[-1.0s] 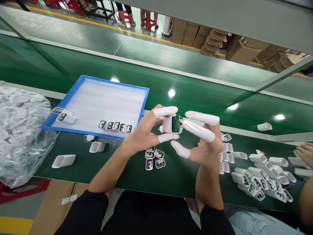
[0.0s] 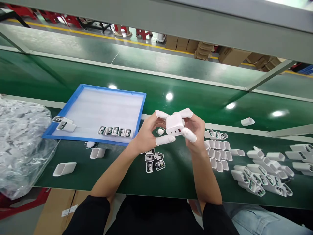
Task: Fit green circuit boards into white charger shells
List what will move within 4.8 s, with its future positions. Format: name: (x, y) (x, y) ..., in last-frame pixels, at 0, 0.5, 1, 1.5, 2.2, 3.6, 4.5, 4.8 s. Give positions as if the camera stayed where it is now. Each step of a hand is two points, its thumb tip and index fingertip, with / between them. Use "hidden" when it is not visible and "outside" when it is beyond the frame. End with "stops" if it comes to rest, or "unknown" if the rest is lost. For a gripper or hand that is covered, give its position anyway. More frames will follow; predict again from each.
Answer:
white charger shell: (175, 125) (172, 125) (163, 145) (85, 133) (93, 131) stops
white charger shell: (247, 121) (247, 121) (247, 121) (247, 121) (247, 121) (206, 116) (156, 132) (155, 131)
green circuit board: (160, 131) (160, 131) (160, 131) (160, 131) (160, 131) (223, 130) (173, 137) (173, 137)
left hand: (177, 144)/(171, 123) (175, 137)/(165, 128) (168, 156)/(166, 134) (94, 135)/(86, 132) (91, 140)/(90, 126) (193, 125)/(198, 116) (165, 136)/(172, 121) (165, 136)/(174, 120)
right hand: (179, 130)/(176, 121) (174, 124)/(172, 126) (159, 154)/(166, 140) (150, 168)/(152, 145) (165, 136)/(158, 127) (195, 142)/(222, 115) (170, 149)/(181, 133) (171, 147)/(180, 131)

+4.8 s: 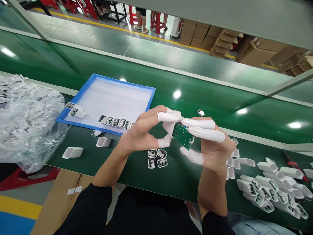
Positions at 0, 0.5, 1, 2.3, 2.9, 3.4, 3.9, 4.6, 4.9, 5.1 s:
white charger shell: (169, 127) (170, 129) (173, 126) (194, 123) (184, 123) (135, 162) (109, 156) (99, 144) (77, 120) (81, 119)
green circuit board: (183, 136) (184, 134) (180, 127) hidden hidden hidden hidden hidden hidden hidden
green circuit board: (201, 112) (201, 112) (201, 112) (201, 112) (201, 112) (153, 102) (160, 106) (169, 113) stops
left hand: (172, 134)/(187, 118) (173, 133)/(188, 119) (177, 138)/(187, 117) (186, 140)/(177, 119) (185, 137)/(176, 122) (140, 172)/(135, 156) (113, 160)/(118, 150) (97, 145)/(98, 138) (80, 118)/(74, 120) (92, 117)/(85, 119)
right hand: (178, 146)/(193, 131) (178, 144)/(191, 127) (173, 140)/(192, 116) (195, 122)/(187, 115) (184, 119)/(180, 119) (153, 106)/(155, 101) unknown

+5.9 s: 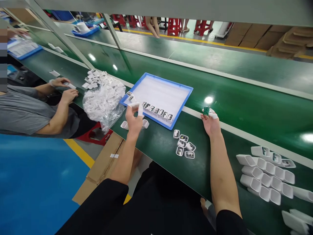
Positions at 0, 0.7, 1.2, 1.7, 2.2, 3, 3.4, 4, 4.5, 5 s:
white charger shell: (145, 123) (145, 123) (173, 121) (202, 115) (199, 118) (207, 114) (203, 114) (204, 115) (206, 114) (205, 104)
green circuit board: (206, 111) (202, 115) (203, 113) (224, 114) (215, 105) (228, 110) (216, 108) (215, 108) (210, 108) (208, 100)
left hand: (143, 107)/(141, 105) (148, 128)/(140, 124) (180, 127)/(172, 118) (222, 128)/(224, 111) (217, 121)/(208, 112) (214, 120)/(219, 106) (215, 125)/(222, 105) (215, 122)/(221, 105) (216, 120)/(218, 108) (211, 116)/(215, 95)
right hand: (208, 113)/(207, 108) (205, 110)/(202, 109) (194, 118)/(201, 103) (238, 109)/(219, 102) (205, 114)/(207, 112) (218, 132)/(244, 109) (205, 130)/(229, 107) (205, 127)/(226, 106) (202, 122)/(220, 100) (205, 121)/(208, 104)

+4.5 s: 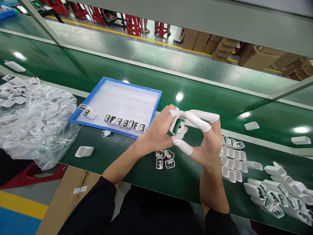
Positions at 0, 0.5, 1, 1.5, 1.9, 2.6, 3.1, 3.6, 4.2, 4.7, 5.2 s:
white charger shell: (177, 126) (174, 116) (181, 123) (186, 119) (186, 120) (189, 118) (188, 116) (186, 117) (188, 153) (263, 208) (279, 179)
green circuit board: (179, 127) (175, 115) hidden hidden hidden hidden hidden hidden hidden hidden hidden
left hand: (188, 131)/(187, 120) (182, 128)/(182, 106) (187, 139)/(191, 117) (191, 128)/(180, 123) (190, 126)/(180, 122) (193, 130)/(182, 113) (190, 125)/(182, 108) (188, 127)/(179, 113) (187, 169)/(185, 144) (185, 199)/(192, 185) (185, 188)/(188, 182)
right hand: (175, 137)/(187, 116) (178, 133)/(176, 121) (180, 132)/(186, 116) (194, 124)/(186, 115) (192, 123)/(186, 117) (194, 125)/(191, 112) (191, 124)/(189, 108) (189, 125)/(187, 116) (198, 174)/(191, 146) (262, 214)/(271, 215) (272, 179)/(274, 179)

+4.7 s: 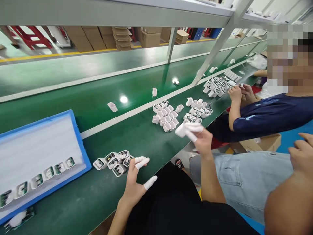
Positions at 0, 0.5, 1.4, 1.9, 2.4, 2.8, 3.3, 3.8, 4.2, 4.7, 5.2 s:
white charger shell: (182, 130) (190, 107) hidden hidden hidden hidden hidden hidden hidden hidden hidden
white charger shell: (112, 106) (112, 106) (100, 112) (94, 114) (102, 129) (115, 153) (72, 139) (62, 139) (54, 144) (52, 143) (56, 141)
white charger shell: (155, 92) (155, 92) (136, 100) (123, 121) stops
green circuit board: (176, 83) (176, 83) (176, 83) (176, 83) (154, 89) (149, 93) (103, 87) (81, 132) (70, 138) (65, 143) (54, 141)
left hand: (152, 173)/(148, 159) (150, 166)/(149, 160) (97, 121)/(93, 116) (104, 119)/(99, 111) unknown
right hand: (184, 133)/(187, 129) (188, 109)/(189, 109) (136, 102)/(135, 93) (128, 123)/(124, 122) (156, 93)/(156, 87) (153, 98)/(150, 93) (122, 86)/(120, 85) (92, 142)/(75, 117) (86, 149)/(64, 124) (85, 153)/(58, 131) (82, 150)/(51, 131)

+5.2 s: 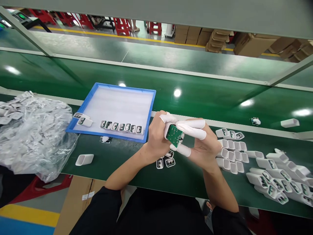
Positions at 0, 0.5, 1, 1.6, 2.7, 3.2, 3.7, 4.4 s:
white charger shell: (170, 131) (175, 133) (188, 133) (192, 135) (192, 133) (197, 132) (191, 131) (185, 144)
green circuit board: (175, 135) (213, 128) hidden hidden hidden hidden hidden hidden
left hand: (182, 130)/(176, 125) (183, 129)/(181, 129) (187, 148)/(181, 122) (196, 145)/(186, 136) (195, 144)/(184, 136) (195, 139)/(189, 127) (191, 140)/(181, 126) (177, 145)/(182, 141)
right hand: (170, 143)/(181, 128) (178, 136)/(176, 127) (188, 150)/(195, 132) (198, 144)/(200, 137) (203, 138)/(198, 138) (207, 130)/(206, 133) (197, 130)/(200, 134) (182, 139)/(187, 142)

